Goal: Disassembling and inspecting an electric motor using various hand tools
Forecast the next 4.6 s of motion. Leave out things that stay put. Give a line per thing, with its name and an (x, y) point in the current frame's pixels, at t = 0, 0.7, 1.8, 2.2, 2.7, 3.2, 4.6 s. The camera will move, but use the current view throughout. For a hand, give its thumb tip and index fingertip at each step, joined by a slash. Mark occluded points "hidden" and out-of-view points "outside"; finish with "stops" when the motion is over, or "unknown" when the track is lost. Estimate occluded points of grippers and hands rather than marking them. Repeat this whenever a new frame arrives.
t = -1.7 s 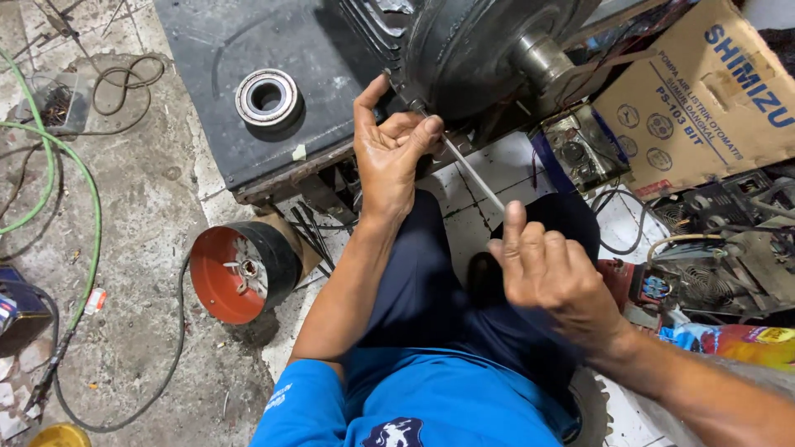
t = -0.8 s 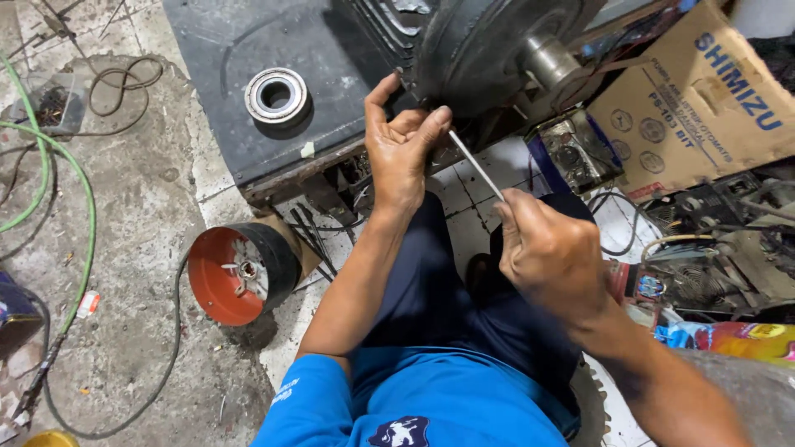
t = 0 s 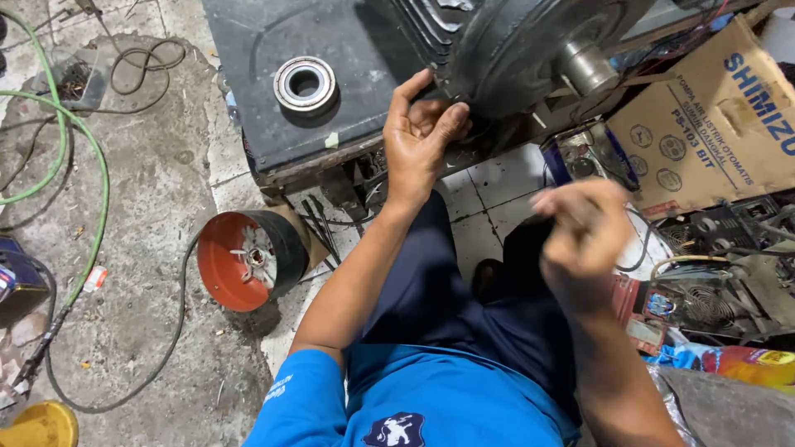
long silver L-shaped hex key: (576, 217) (451, 136) (443, 132) (443, 136) (443, 133) (409, 163) (440, 172)
left hand: (460, 109)/(430, 75) (422, 84)/(416, 67) (407, 85)/(407, 68) (411, 86)/(406, 71) (482, 12)/outside outside (461, 2)/outside
right hand: (565, 224)/(557, 200) (462, 119)/(457, 124) (454, 114)/(445, 128) (452, 116)/(443, 137) (445, 130)/(430, 143) (409, 166)/(374, 176) (395, 180)/(392, 163)

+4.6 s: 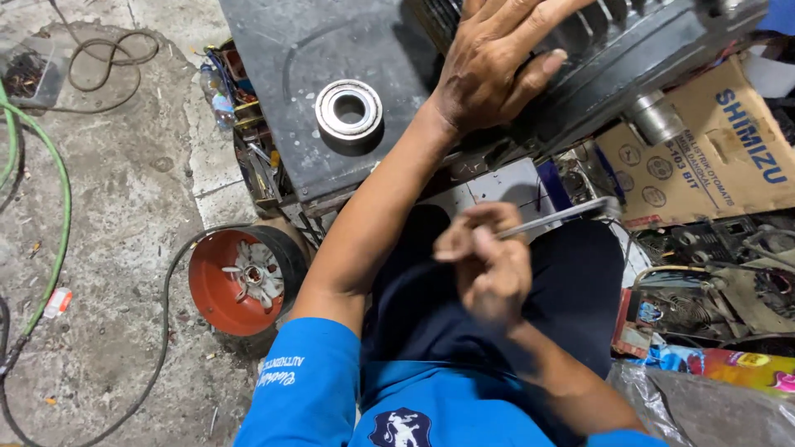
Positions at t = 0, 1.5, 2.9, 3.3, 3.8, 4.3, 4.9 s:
long silver L-shaped hex key: (537, 223) (529, 171) (486, 213) (487, 206) (493, 248) (581, 194) (545, 170)
left hand: (562, 51)/(583, 1) (539, 68)/(565, 14) (553, 48)/(571, 5) (554, 48)/outside (520, 64)/(530, 13) (507, 138)/(499, 109) (494, 136)/(494, 116)
right hand: (488, 230)/(476, 208) (528, 185)/(536, 166) (518, 193)/(473, 203) (513, 189)/(474, 192) (486, 255)/(460, 240) (575, 205)/(576, 180) (546, 181)/(556, 161)

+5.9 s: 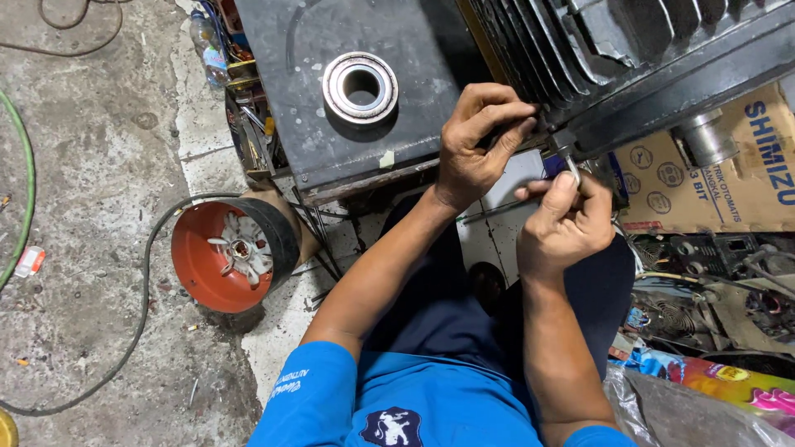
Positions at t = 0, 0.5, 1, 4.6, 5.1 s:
long silver L-shaped hex key: (566, 176) (530, 197) (509, 212) hidden hidden
left hand: (528, 122)/(531, 111) (526, 117)/(530, 110) (526, 115)/(530, 107) (558, 158)/(538, 120) (546, 158)/(527, 123)
right hand: (570, 177)/(564, 175) (543, 192)/(517, 185) (543, 197)/(505, 199) unknown

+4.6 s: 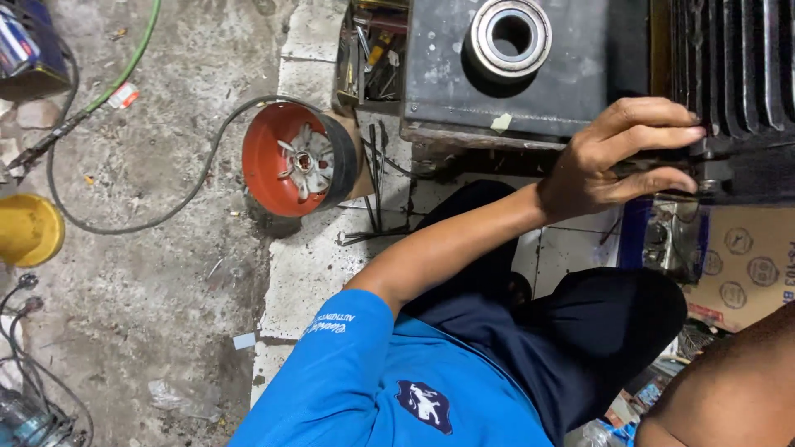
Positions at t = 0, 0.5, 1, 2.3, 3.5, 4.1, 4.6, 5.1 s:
long silver L-shaped hex key: hidden hidden hidden (692, 201) (681, 204) (604, 215) (598, 213) (603, 220)
left hand: (688, 187)/(694, 135) (675, 182)/(682, 132) (661, 158)/(696, 129) (646, 90)/(660, 82) (656, 122)/(691, 102) (656, 117)/(692, 104) (602, 85)/(630, 46) outside

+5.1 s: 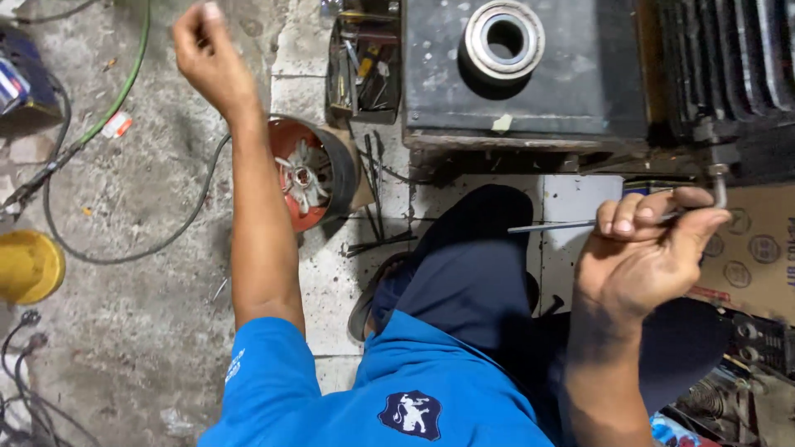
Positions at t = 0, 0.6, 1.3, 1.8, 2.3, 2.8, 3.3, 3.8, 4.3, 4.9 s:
long silver L-shaped hex key: (627, 220) (626, 212) (635, 203) (642, 196) (639, 190) stops
yellow-handled screwdriver: hidden (308, 330) (252, 349) (281, 293) (528, 73) (598, 79) (608, 81) (602, 82) (603, 84) (620, 87)
left hand: (207, 10)/(209, 8) (289, 167)/(287, 166) (282, 340)/(270, 330) (287, 294)/(272, 299) (416, 152)/(358, 120) (540, 130)/(495, 91) (534, 128)/(496, 96) (525, 130)/(498, 103) (539, 125)/(537, 85) (568, 124)/(565, 90)

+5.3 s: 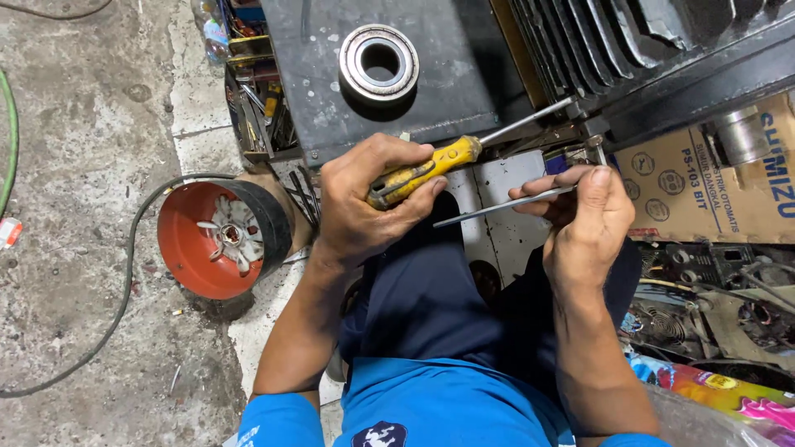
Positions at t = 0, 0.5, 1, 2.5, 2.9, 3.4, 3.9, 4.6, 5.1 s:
long silver L-shaped hex key: (528, 200) (524, 206) (532, 207) (529, 217) (616, 195) (698, 167) (728, 159) (723, 167) (756, 206)
right hand: (606, 173)/(565, 181) (615, 170)/(570, 183) (619, 170)/(583, 179) (475, 233)/(491, 213) (587, 200)/(569, 190) (746, 168)/(692, 165) (692, 144)/(660, 143) (641, 157)/(634, 165) (671, 171)/(657, 171)

